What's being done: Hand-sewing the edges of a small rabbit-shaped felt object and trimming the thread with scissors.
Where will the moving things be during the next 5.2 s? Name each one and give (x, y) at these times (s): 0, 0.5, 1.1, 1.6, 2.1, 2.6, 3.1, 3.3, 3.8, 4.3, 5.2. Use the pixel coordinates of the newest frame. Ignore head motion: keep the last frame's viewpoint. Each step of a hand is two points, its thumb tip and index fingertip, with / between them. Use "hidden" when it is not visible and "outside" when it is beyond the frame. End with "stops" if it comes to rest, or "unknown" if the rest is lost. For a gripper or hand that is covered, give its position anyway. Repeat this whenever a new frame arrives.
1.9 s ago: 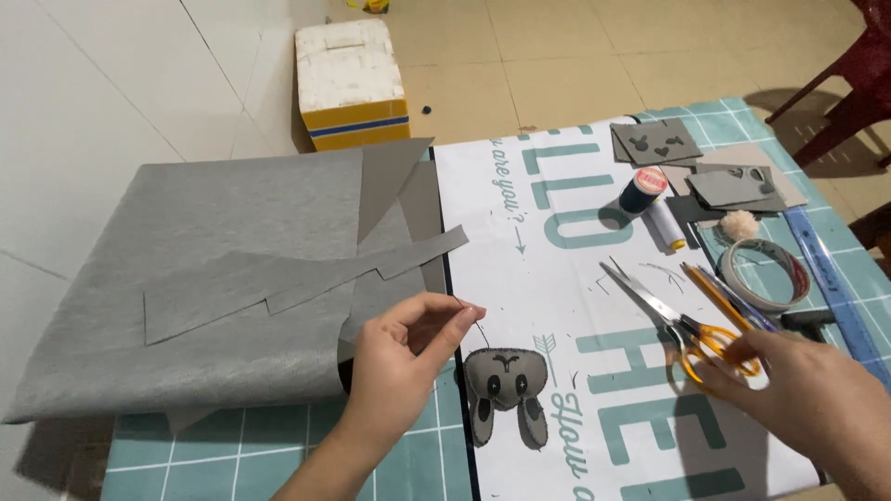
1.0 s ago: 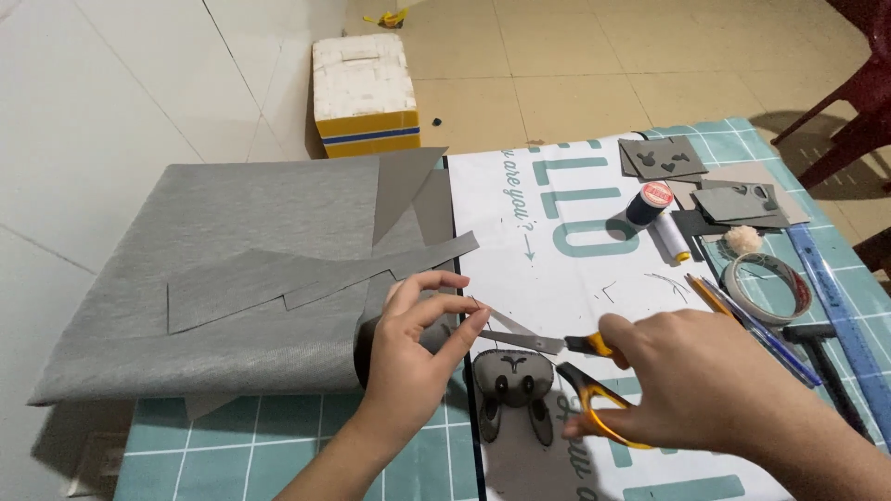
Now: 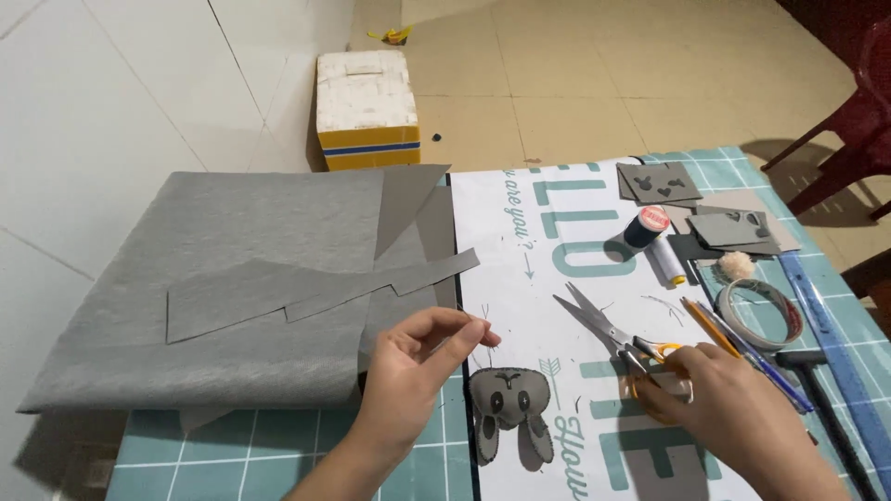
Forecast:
gray felt rabbit head: (510, 404) (517, 411) (518, 400) (533, 400) (518, 405) (512, 401) (513, 401) (513, 401) (511, 399) (510, 395) (522, 385)
left hand: (478, 325)/(486, 331) (516, 355)/(518, 368) (497, 346)/(503, 356) (550, 348)/(553, 353) (508, 324)/(508, 338) (480, 343)/(480, 347) (486, 344)/(485, 351) (487, 352)/(483, 362) (483, 353)/(482, 363) (487, 346)/(483, 354) (517, 348)/(521, 349)
right hand: (635, 379)/(667, 394) (522, 375)/(521, 373) (655, 306)/(659, 311) (581, 336)/(569, 329) (551, 312)/(557, 321) (505, 338)/(501, 344) (487, 332)/(494, 348) (491, 330)/(491, 343) (502, 326)/(502, 334) (496, 332)/(498, 340) (505, 312)/(506, 320)

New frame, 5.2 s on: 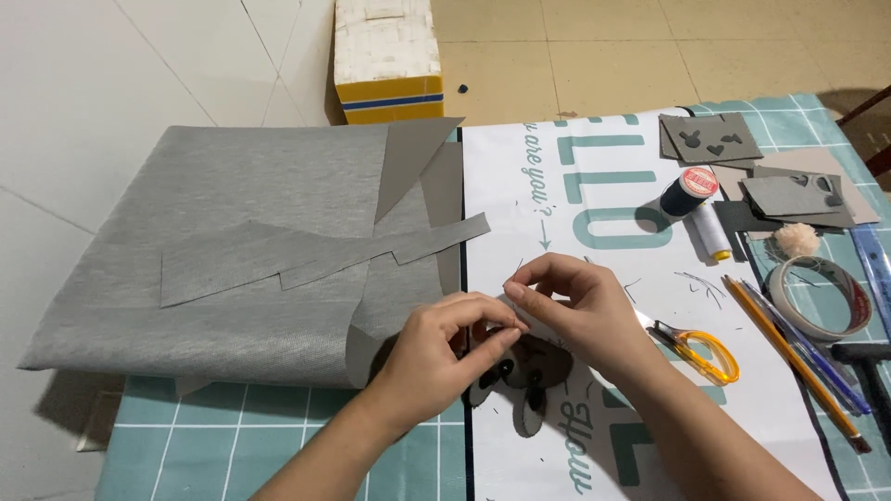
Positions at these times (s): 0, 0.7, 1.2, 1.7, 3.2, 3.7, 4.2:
gray felt rabbit head: (522, 372) (505, 355) (507, 352) (514, 343) (510, 339) stops
left hand: (518, 331)/(523, 332) (497, 306)/(502, 307) (491, 301)/(491, 296) (483, 303)/(485, 311) (485, 294)/(492, 307) (478, 289)/(486, 302) (468, 292)/(466, 308)
right hand: (509, 289)/(511, 297) (508, 298)/(491, 300) (503, 321)/(496, 319) (507, 313)/(506, 312) (505, 314)/(496, 303) (532, 288)/(530, 299) (534, 278)/(541, 291)

